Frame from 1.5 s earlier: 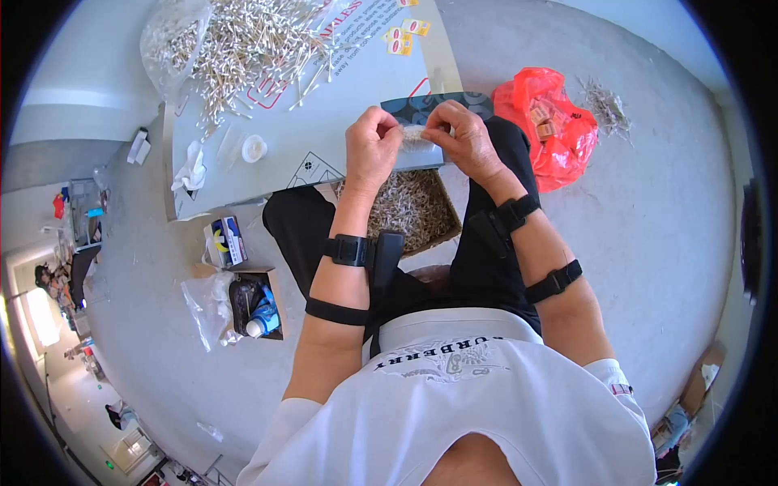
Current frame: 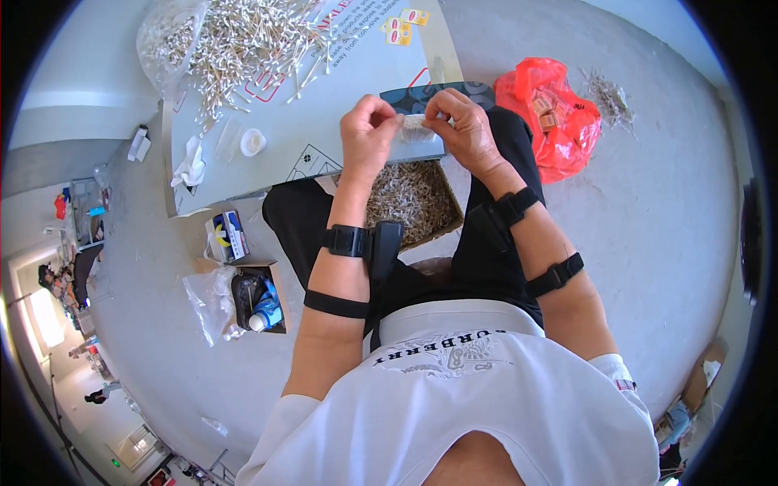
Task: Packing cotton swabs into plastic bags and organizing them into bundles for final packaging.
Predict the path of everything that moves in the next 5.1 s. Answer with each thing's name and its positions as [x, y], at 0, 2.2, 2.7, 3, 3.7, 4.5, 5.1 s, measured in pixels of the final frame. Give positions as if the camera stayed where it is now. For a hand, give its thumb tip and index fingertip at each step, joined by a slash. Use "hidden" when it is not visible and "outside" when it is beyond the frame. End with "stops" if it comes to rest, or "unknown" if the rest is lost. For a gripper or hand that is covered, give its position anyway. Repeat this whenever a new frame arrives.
small clear plastic bag of cotton swabs: [415, 128] [419, 128] [419, 131] [417, 145] [425, 196] [400, 246] [398, 242]
left hand: [402, 123]/[395, 121] [407, 118]/[404, 114] [421, 122]/[414, 111] [404, 119]/[401, 111] [398, 174]/[399, 164] [373, 224]/[376, 219] [376, 209]/[379, 211]
right hand: [431, 121]/[435, 116] [432, 114]/[434, 110] [436, 108]/[434, 111] [445, 112]/[444, 119] [467, 182]/[461, 177] [434, 231]/[433, 227] [424, 227]/[430, 222]

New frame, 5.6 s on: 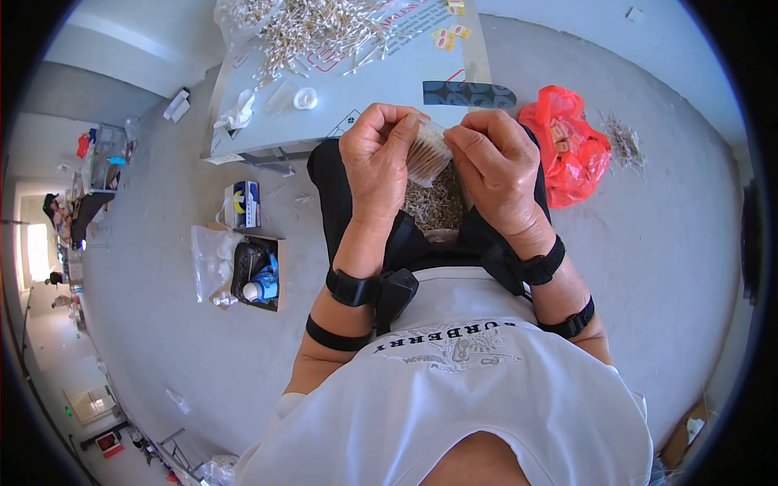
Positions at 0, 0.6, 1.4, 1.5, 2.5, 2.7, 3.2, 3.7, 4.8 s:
small clear plastic bag of cotton swabs: [428, 153] [448, 160] [441, 160] [447, 163] [418, 184] [418, 183] [421, 181] [421, 182] [437, 168]
left hand: [413, 115]/[417, 120] [424, 134]/[421, 134] [432, 144]/[423, 144] [438, 149]/[428, 148] [413, 152]/[412, 155] [412, 151]/[411, 153] [414, 149]/[414, 150] [418, 149]/[416, 151] [435, 148]/[429, 145]
right hand: [459, 141]/[458, 131] [449, 140]/[454, 145] [442, 131]/[452, 139] [446, 138]/[457, 146] [453, 167]/[450, 170] [452, 166]/[449, 171] [447, 172]/[447, 162] [446, 170]/[448, 162] [445, 149]/[445, 146]

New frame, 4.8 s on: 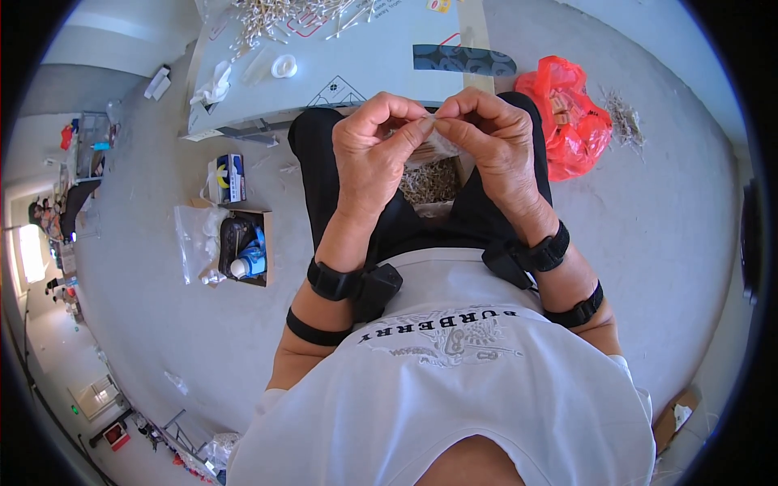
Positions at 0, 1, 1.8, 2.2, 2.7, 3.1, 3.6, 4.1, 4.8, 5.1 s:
small clear plastic bag of cotton swabs: [432, 143] [432, 138] [436, 156] [437, 157] [440, 155] [440, 151] [440, 151] [432, 162] [457, 150] [450, 137]
left hand: [430, 120]/[423, 117] [419, 123]/[421, 119] [431, 135]/[424, 132] stops
right hand: [442, 123]/[442, 118] [442, 130]/[441, 130] [444, 131]/[448, 128] [438, 136]/[437, 130] [443, 139]/[442, 136] [448, 133]/[445, 136] [445, 131]/[444, 131] [449, 118]/[447, 118] [472, 111]/[480, 123] [463, 111]/[462, 112]

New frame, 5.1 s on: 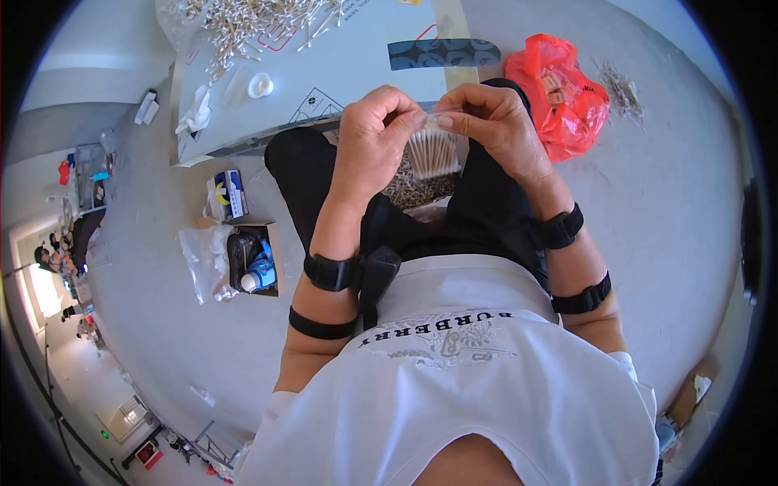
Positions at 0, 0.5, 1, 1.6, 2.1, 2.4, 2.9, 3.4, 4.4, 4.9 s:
small clear plastic bag of cotton swabs: [432, 147] [423, 88] [424, 92] [426, 90] [406, 92] [448, 102] [431, 144] [432, 163] [428, 131] [433, 119]
left hand: [424, 119]/[416, 120] [413, 73]/[413, 71] [424, 84]/[423, 80] [406, 85]/[406, 78] [402, 79]/[408, 78] [469, 125]/[450, 84] [457, 172]/[434, 125] [481, 184]/[468, 136] [439, 150]/[420, 117] [429, 148]/[412, 126]
right hand: [442, 118]/[441, 118] [433, 72]/[432, 70] [428, 85]/[428, 80] [435, 78]/[440, 77] [441, 130]/[445, 119] [445, 130]/[437, 87] [437, 142]/[424, 114] [438, 148]/[428, 128] [444, 141]/[443, 107] [454, 131]/[462, 100]

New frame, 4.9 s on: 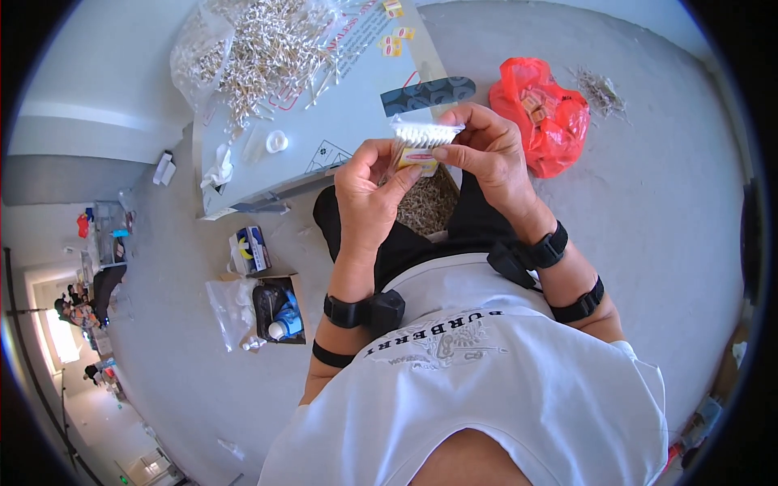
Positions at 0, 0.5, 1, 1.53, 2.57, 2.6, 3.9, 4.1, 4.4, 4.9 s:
small clear plastic bag of cotton swabs: [421, 145] [419, 162] [420, 161] [419, 144] [416, 120] [414, 118] [421, 118] [412, 118] stops
left hand: [422, 168]/[406, 154] [432, 174]/[414, 142] [432, 163]/[415, 145] [424, 155]/[411, 131] [415, 129]/[410, 110] [415, 127]/[409, 108] stops
right hand: [437, 149]/[439, 125] [439, 167]/[437, 145] [436, 166]/[430, 144] [435, 159]/[427, 132] [428, 129]/[422, 111] [426, 126]/[421, 109] [423, 124]/[421, 114] [419, 121]/[417, 114] [420, 122]/[418, 116] [424, 116]/[422, 110]

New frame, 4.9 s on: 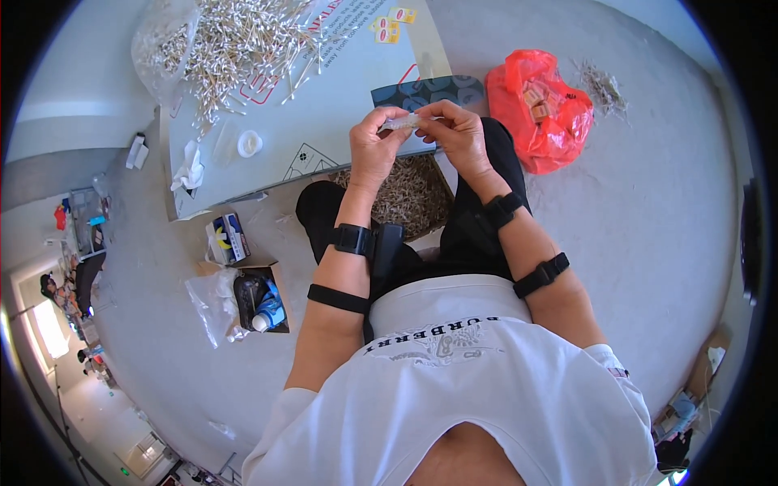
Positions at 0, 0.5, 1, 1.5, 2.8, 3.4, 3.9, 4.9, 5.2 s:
small clear plastic bag of cotton swabs: [404, 123] [408, 132] [412, 139] [415, 141] [424, 135] [413, 134] stops
left hand: [409, 127]/[406, 114] [404, 141]/[394, 128] [414, 151]/[410, 122] [416, 144]/[409, 126] [427, 152]/[412, 158] [416, 137]/[414, 145] [399, 134]/[396, 140] [416, 128]/[412, 133] [412, 127]/[409, 134]
right hand: [421, 123]/[419, 115] [434, 141]/[435, 135] [439, 154]/[443, 145] [439, 154]/[440, 122] [441, 108]/[421, 108] [428, 121]/[412, 117] [427, 136]/[429, 129] [415, 123]/[415, 131] [415, 123]/[415, 131]

